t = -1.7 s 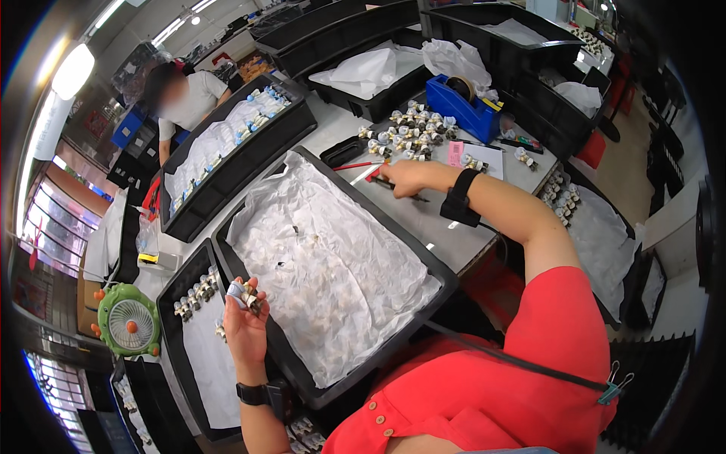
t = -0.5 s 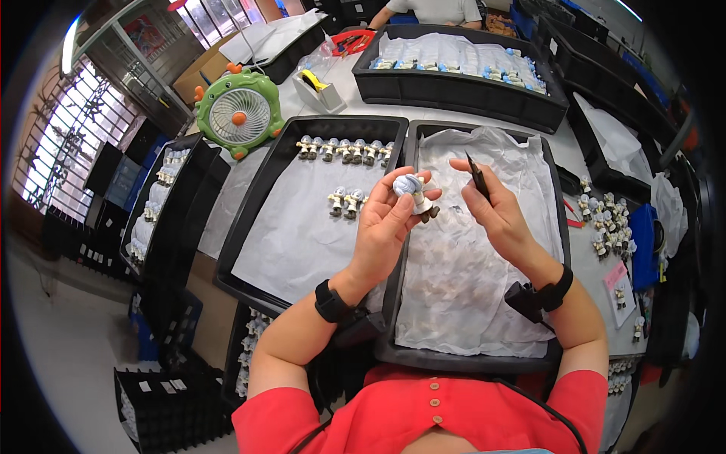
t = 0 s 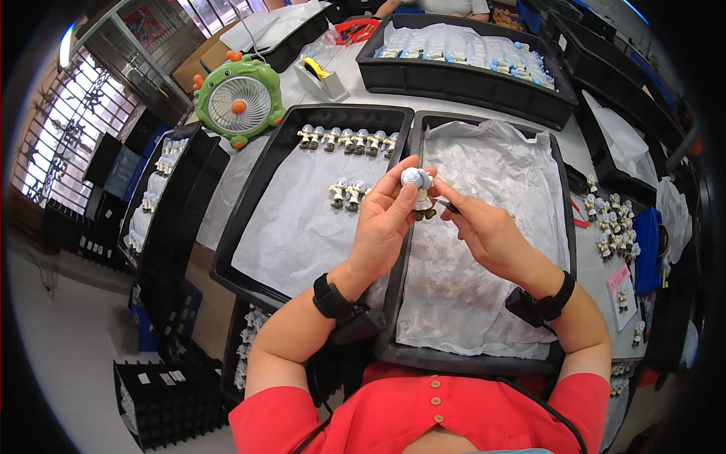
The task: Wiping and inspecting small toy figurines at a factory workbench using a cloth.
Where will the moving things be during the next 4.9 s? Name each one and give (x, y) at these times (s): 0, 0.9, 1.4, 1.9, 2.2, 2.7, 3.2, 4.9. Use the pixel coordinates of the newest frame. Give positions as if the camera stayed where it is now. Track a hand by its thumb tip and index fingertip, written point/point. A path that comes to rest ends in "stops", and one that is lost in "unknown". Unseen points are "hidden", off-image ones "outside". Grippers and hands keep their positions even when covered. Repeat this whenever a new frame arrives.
left hand: (409, 182)/(417, 157) (418, 187)/(423, 162) (418, 188)/(424, 165) (418, 188)/(425, 166) (416, 186)/(425, 166) (418, 185)/(430, 171) (419, 186)/(430, 172) unknown
right hand: (454, 220)/(441, 179) (459, 221)/(440, 178) (459, 222)/(440, 181) (459, 222)/(440, 180) (461, 222)/(441, 183) (461, 224)/(441, 193) stops

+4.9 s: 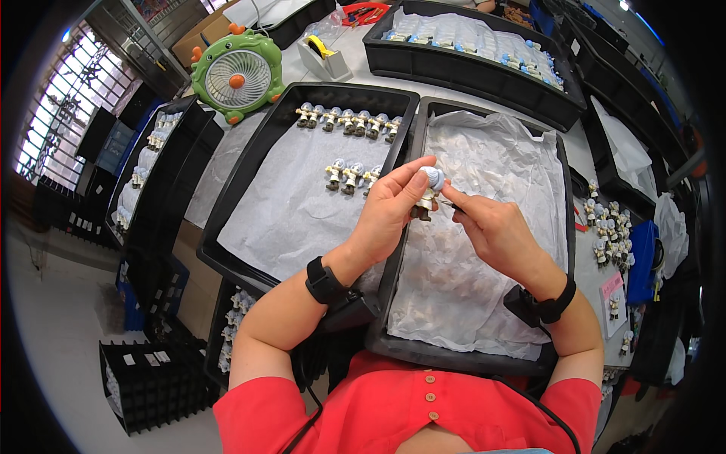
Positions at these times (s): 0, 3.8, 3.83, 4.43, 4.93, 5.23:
right hand: (460, 219)/(446, 185) (456, 223)/(444, 197) (456, 223)/(443, 197) (455, 224)/(443, 196) (456, 221)/(445, 194) (451, 223)/(436, 199)

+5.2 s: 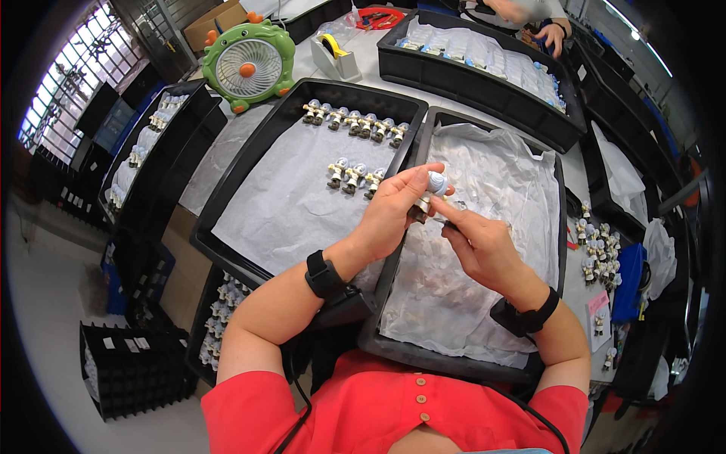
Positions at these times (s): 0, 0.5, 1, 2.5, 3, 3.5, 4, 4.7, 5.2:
white-haired toy figurine: (430, 192) (421, 188) (427, 200) (308, 143) (315, 161) (318, 163) (318, 170) stops
black craft knife: (449, 225) (581, 175) (565, 288) stops
white tissue paper sheet: (463, 261) (463, 261) (463, 261) (463, 261) (463, 261) (463, 261) (463, 261) (490, 276) (555, 278)
left hand: (422, 167)/(442, 166) (408, 156)/(442, 163) (417, 160)/(454, 175) (311, 148)/(307, 130) (319, 165)/(316, 149) (322, 167)/(318, 153) (316, 142)/(308, 128) (443, 219)/(450, 171) (533, 237)/(548, 205)
right hand: (451, 231)/(439, 207) (574, 177)/(566, 162) (577, 271)/(581, 263) (453, 211)/(448, 200) (457, 211)/(451, 202) (459, 212)/(454, 201) (464, 223)/(478, 179) (498, 193)/(495, 174) (548, 240)/(544, 197)

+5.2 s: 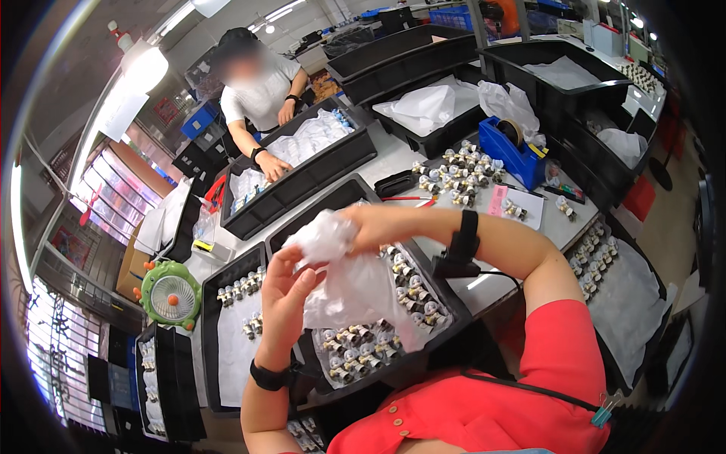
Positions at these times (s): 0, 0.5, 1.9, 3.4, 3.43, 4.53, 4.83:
white tissue paper sheet: (346, 272) (484, 107) (463, 118) stops
left hand: (303, 273)/(301, 247) (282, 353)/(280, 345) (293, 348)/(295, 336) (283, 291)/(286, 277) (283, 291)/(286, 277) (275, 292)/(281, 276) (274, 291)/(280, 277)
right hand: (346, 251)/(320, 234) (461, 125)/(472, 116) (350, 343)/(332, 328) (310, 311)/(279, 265) (310, 310)/(279, 265) (307, 309)/(286, 272) (308, 309)/(286, 274)

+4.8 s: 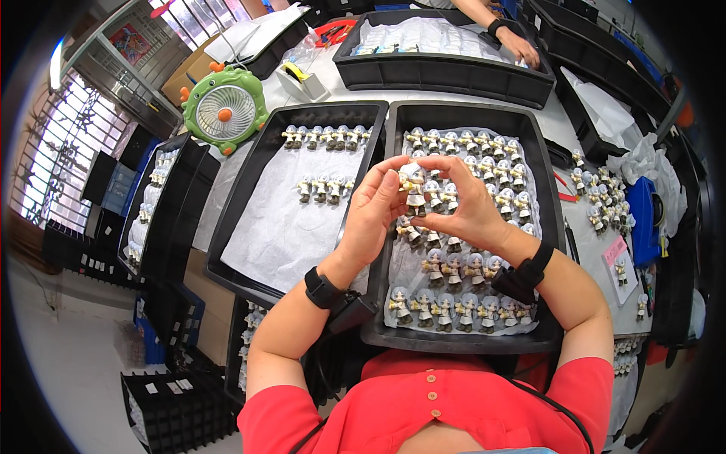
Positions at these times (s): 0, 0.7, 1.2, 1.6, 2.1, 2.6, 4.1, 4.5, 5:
white-haired toy figurine: (413, 188) (414, 186) (416, 191) (414, 189) (409, 187) (404, 181) (403, 181) (409, 171) (400, 188)
left hand: (396, 173)/(406, 159) (395, 173)/(412, 164) (405, 177)/(432, 173) (399, 175)/(427, 162) (395, 172)/(428, 161) (389, 173)/(412, 154) (392, 174)/(403, 149) (400, 179)/(395, 151) (411, 182)/(395, 159)
right hand: (420, 220)/(425, 164) (420, 218)/(429, 149) (421, 218)/(423, 144) (419, 222)/(429, 141) (416, 223)/(429, 143) (425, 210)/(439, 185) (418, 206)/(429, 177) (439, 175)/(431, 164) (427, 190)/(419, 166)

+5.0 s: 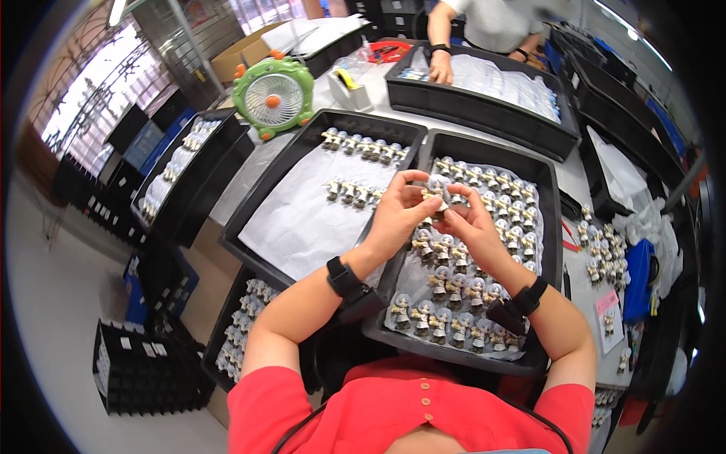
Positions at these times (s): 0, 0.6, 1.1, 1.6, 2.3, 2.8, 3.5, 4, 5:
white-haired toy figurine: (436, 196) (321, 169) (320, 182) stops
white-haired toy figurine: hidden hidden hidden hidden hidden (444, 241) (446, 224) (448, 203) (445, 201)
left hand: (439, 200)/(429, 177) (329, 167)/(326, 157) (330, 178)/(329, 169) (330, 184)/(325, 170) (317, 169)/(306, 153) (446, 200)/(455, 177) (436, 200)/(441, 182) (445, 201)/(452, 185) (430, 187)/(441, 182)
right hand: (450, 211)/(447, 188) (444, 226)/(441, 197) (446, 228)/(442, 210) (447, 226)/(442, 216) (445, 226)/(443, 213) (444, 248)/(445, 230) (447, 236)/(444, 205) (452, 220)/(459, 176) (445, 231)/(463, 163)

